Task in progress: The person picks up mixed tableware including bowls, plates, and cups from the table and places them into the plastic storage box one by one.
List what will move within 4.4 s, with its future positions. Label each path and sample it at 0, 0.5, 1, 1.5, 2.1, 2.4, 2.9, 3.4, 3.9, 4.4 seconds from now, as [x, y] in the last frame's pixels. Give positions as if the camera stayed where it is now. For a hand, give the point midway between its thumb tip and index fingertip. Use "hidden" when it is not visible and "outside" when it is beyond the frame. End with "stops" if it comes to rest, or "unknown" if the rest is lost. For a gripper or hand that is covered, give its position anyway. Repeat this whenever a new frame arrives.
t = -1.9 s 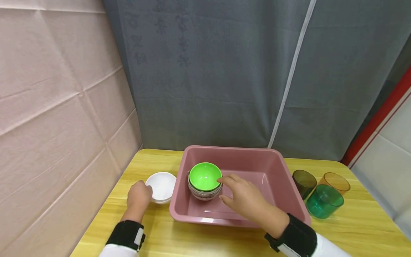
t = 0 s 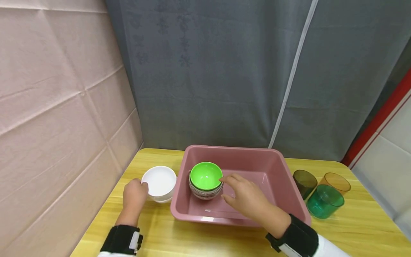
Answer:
white bowl: [159, 181] [156, 179] [157, 175] [168, 174] [185, 177] [191, 181] [197, 185] [200, 184] [202, 184] [204, 183]
left hand: [140, 188] [136, 188] [137, 183] [147, 177] [165, 179] [172, 180] [178, 184] [181, 186] [184, 187] [185, 189]

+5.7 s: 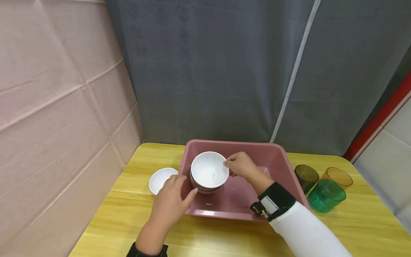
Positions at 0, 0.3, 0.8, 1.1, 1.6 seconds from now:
left hand: [190, 186] [187, 187] [180, 189] [176, 189] [176, 191]

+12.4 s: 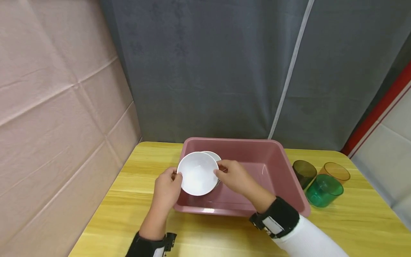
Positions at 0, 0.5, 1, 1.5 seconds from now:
white bowl: [198, 173] [200, 172] [201, 170] [204, 168]
left hand: [180, 173] [182, 174] [186, 177] [189, 177]
right hand: [214, 170] [215, 167] [216, 163] [218, 160]

